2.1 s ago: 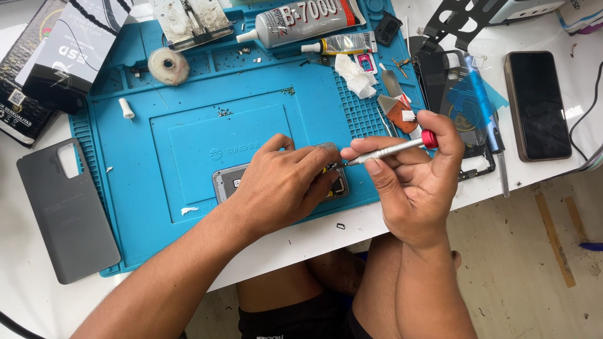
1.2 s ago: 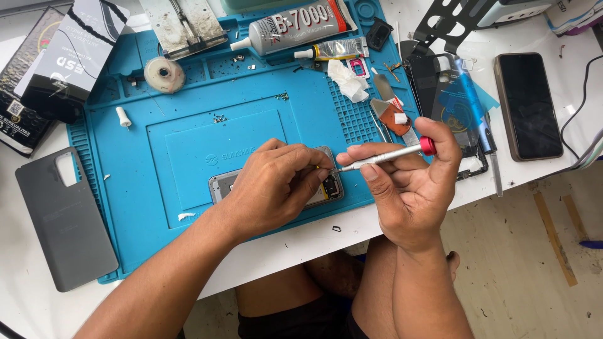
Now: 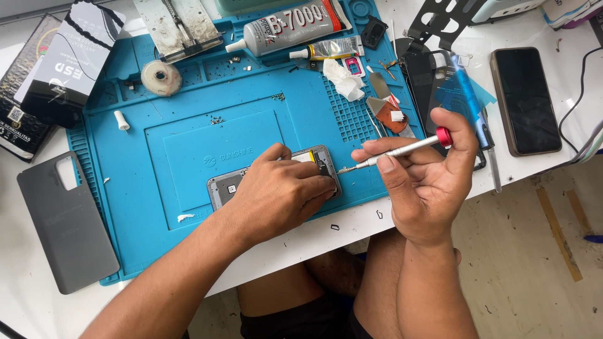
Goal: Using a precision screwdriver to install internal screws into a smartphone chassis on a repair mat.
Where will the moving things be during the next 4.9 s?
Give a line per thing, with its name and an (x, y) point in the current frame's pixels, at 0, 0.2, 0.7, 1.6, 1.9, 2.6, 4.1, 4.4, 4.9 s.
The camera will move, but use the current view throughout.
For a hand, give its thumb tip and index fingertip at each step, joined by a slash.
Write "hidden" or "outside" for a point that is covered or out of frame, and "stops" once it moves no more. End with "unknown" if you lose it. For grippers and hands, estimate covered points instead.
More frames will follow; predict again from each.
silver precision screwdriver with red cap: (399, 152) (400, 151) (408, 153) (407, 155) (406, 156) (400, 157) (367, 153) (362, 139) (361, 134)
left hand: (334, 188)/(328, 188) (334, 184)/(320, 186) (321, 174)/(315, 179) (326, 174)/(332, 176) (326, 175)/(330, 177) (326, 171)/(328, 169) (321, 166)/(332, 159) (316, 161)/(327, 150) (317, 161)/(327, 149)
right hand: (385, 159)/(429, 117) (386, 158)/(430, 117) (397, 157)/(446, 119) (397, 159)/(448, 121) (393, 160)/(444, 122) (385, 162)/(436, 125) (351, 162)/(381, 130) (344, 146)/(369, 109) (351, 141)/(371, 100)

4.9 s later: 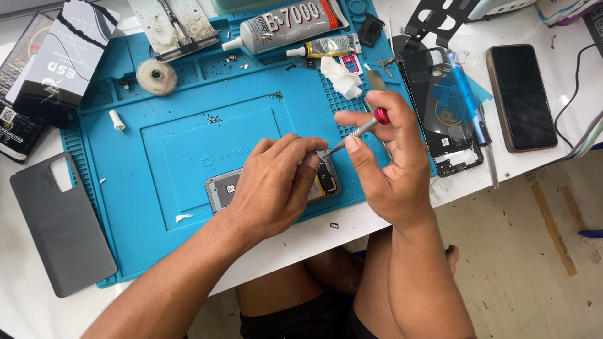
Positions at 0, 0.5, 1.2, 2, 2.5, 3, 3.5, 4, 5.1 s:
silver precision screwdriver with red cap: (360, 132) (357, 136) (359, 129) (356, 134) (356, 134) (368, 139) (375, 141) (390, 140) (390, 147)
left hand: (315, 159)/(325, 147) (314, 159)/(325, 146) (316, 159)/(327, 144) (317, 161)/(327, 146) (318, 160)/(327, 145) (323, 165)/(326, 150) (319, 162)/(321, 163) (314, 158)/(324, 158) (315, 163)/(327, 158)
right hand: (350, 139)/(369, 97) (339, 144)/(359, 110) (352, 135)/(366, 98) (333, 144)/(363, 110) (336, 141)/(363, 105) (356, 146)/(387, 107) (358, 149)/(391, 107) (380, 145)/(431, 110) (376, 148)/(425, 115)

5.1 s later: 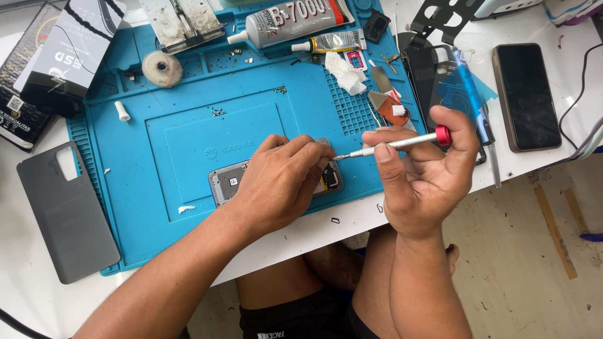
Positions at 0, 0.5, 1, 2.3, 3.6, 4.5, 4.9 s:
silver precision screwdriver with red cap: (396, 145) (381, 161) (384, 162) (380, 163) (379, 164) (383, 158) (375, 166)
right hand: (381, 146)/(432, 113) (366, 163)/(394, 130) (367, 165)/(395, 132) (364, 166)/(389, 133) (350, 175)/(385, 140) (357, 169)/(388, 132) (359, 177)/(379, 143)

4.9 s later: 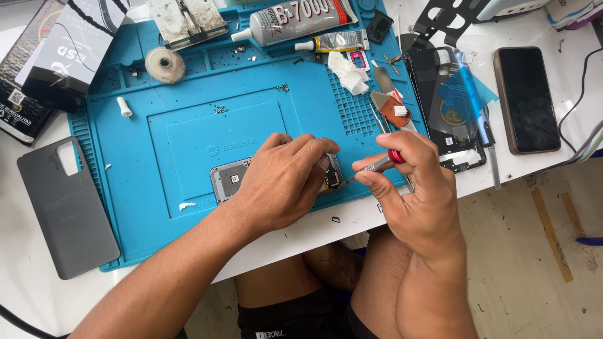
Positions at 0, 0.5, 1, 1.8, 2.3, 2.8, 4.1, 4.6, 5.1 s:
silver precision screwdriver with red cap: (378, 166) (378, 162) (380, 162) (372, 165) (375, 168) (386, 123) (257, 100) stops
left hand: (319, 161)/(335, 151) (321, 161)/(335, 151) (320, 161)/(336, 150) (323, 163)/(335, 151) (322, 162)/(335, 150) (324, 168)/(334, 158) (328, 173)/(323, 180) stops
right hand: (362, 176)/(382, 143) (358, 171)/(383, 138) (358, 172)/(385, 138) (357, 174)/(375, 140) (357, 177)/(377, 145) (405, 118)/(430, 103) (270, 104)/(282, 98) (278, 100)/(265, 95) (278, 86)/(269, 87)

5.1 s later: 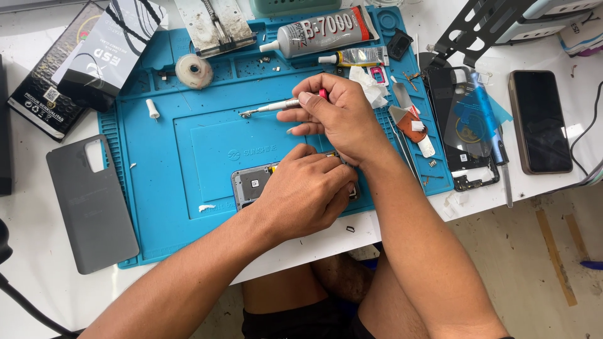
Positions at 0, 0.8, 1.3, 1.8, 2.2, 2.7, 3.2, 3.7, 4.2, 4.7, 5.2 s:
silver precision screwdriver with red cap: (285, 105) (358, 94) (380, 135) (397, 132) (402, 142) (401, 146) (400, 148) (410, 150) (415, 150) (408, 151) (410, 153)
cluster of tiny screws: (246, 115) (310, 85) hidden hidden hidden hidden (345, 153) (366, 151) (364, 151) (355, 157) (355, 160)
left hand: (347, 184)/(346, 186) (345, 172)/(351, 166) (323, 141)/(338, 118) (342, 161)/(355, 152) (345, 158)/(362, 148) (343, 161)/(361, 146) (338, 165)/(352, 134) (331, 160)/(348, 130) (336, 162)/(349, 136) (347, 164)/(349, 159) (345, 163)/(348, 162)
right hand: (304, 94)/(295, 95) (401, 85)/(383, 92) (421, 119)/(402, 120) (403, 127)/(424, 94) (400, 140)/(431, 111) (405, 144)/(435, 116) (412, 145)/(444, 121) (415, 144)/(452, 125) (429, 146)/(465, 127) (429, 148)/(457, 123) (433, 150)/(462, 126)

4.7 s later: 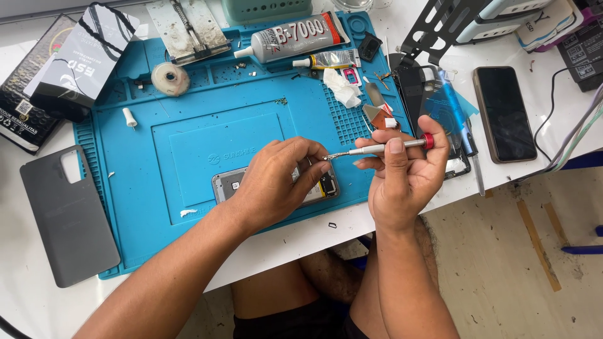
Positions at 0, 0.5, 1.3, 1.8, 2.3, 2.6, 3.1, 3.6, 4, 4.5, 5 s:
silver precision screwdriver with red cap: (381, 148) (383, 150) (385, 152) (385, 152) (375, 182) (373, 181) (369, 183) (363, 178) (363, 173) (367, 175) (364, 179)
cluster of tiny screws: (331, 156) (332, 159) (332, 160) (333, 160) (332, 194) (331, 194) (329, 195) hidden hidden hidden hidden
right hand: (400, 143)/(424, 119) (403, 145)/(429, 121) (403, 146)/(430, 123) (406, 146)/(432, 124) (372, 181)/(400, 147) (371, 178)/(397, 145) (363, 183)/(387, 149) (339, 191)/(368, 155) (351, 182)/(366, 145) (349, 182)/(368, 153) (348, 196)/(369, 155)

